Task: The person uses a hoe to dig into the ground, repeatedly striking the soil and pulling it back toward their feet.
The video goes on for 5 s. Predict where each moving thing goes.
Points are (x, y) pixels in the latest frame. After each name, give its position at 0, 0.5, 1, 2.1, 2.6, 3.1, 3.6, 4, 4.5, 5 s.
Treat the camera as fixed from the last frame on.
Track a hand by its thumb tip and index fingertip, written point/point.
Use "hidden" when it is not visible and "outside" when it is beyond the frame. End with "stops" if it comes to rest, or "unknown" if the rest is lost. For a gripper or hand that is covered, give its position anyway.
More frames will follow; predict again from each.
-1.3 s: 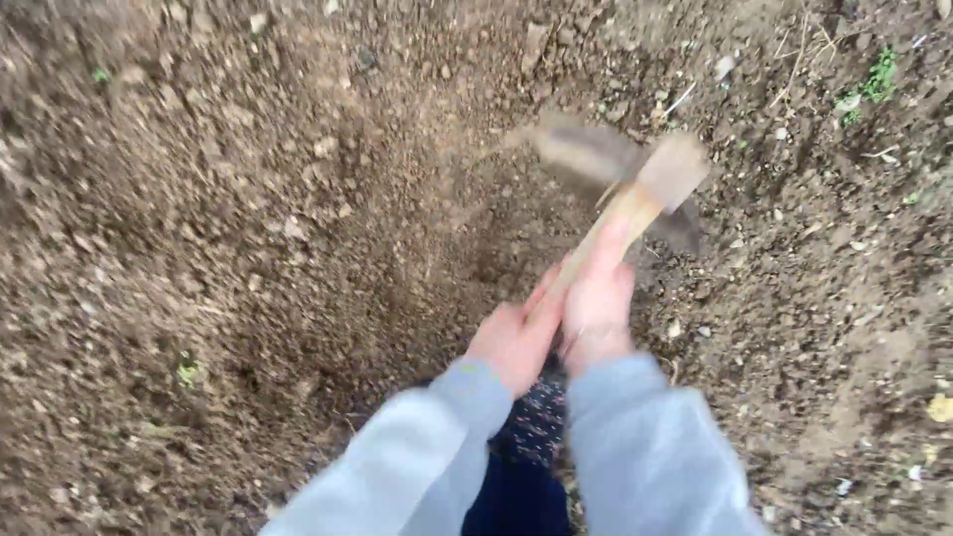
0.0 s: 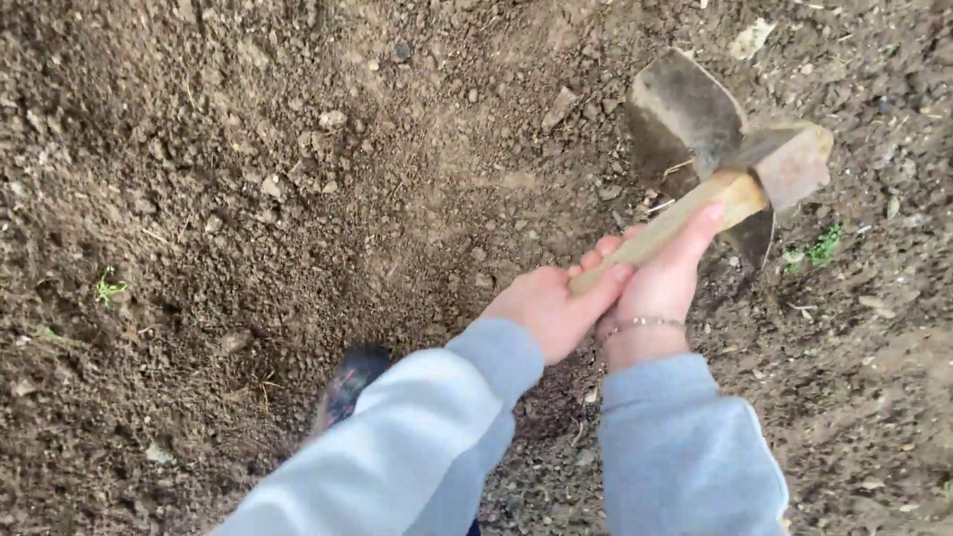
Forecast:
wooden-handled metal hoe: (721, 194) (517, 252) (656, 94) outside (655, 161) (783, 80) (817, 64) outside (797, 23) outside
left hand: (622, 272)/(574, 307) (455, 310)/(443, 351) (569, 179)/(537, 226) (610, 77)/(580, 138) (619, 225)/(568, 286) (747, 144)/(685, 188) (765, 99)/(687, 170) (819, 22)/(804, 23) (768, 47)/(692, 122) outside
right hand: (714, 216)/(632, 235) (506, 262)/(467, 286) (642, 109)/(575, 146) outside/(610, 63) (653, 182)/(587, 226) (805, 71)/(718, 124) (828, 74)/(731, 110) outside/(819, 2) (800, 35)/(728, 67) outside

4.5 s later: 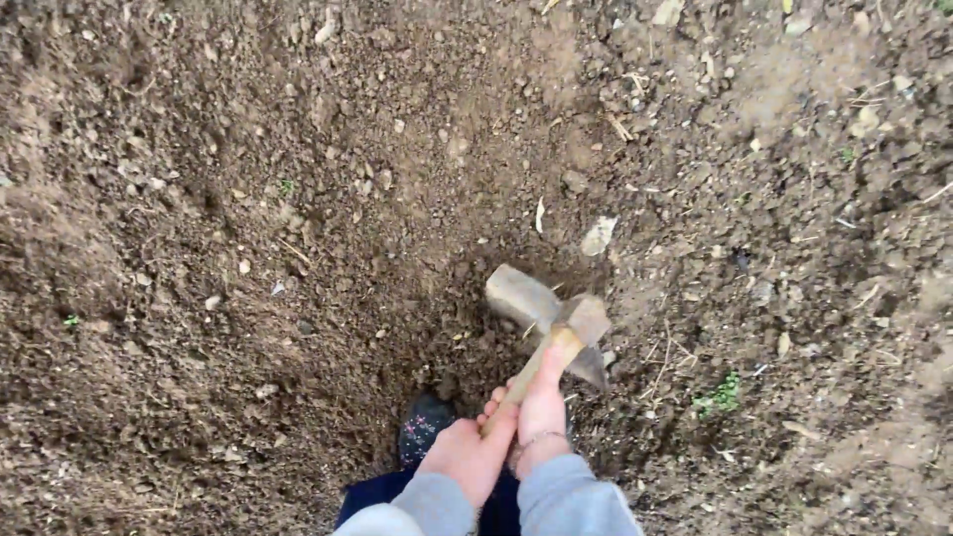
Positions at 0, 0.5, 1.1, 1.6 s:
wooden-handled metal hoe: (557, 337) (616, 156) (665, 175) (660, 226)
left hand: (515, 405)/(490, 439) (590, 217)/(561, 259) (616, 263)/(602, 283) (624, 291)/(597, 336)
right hand: (562, 347)/(512, 380) (620, 160)/(570, 199) (674, 195)/(613, 236) (670, 236)/(608, 273)

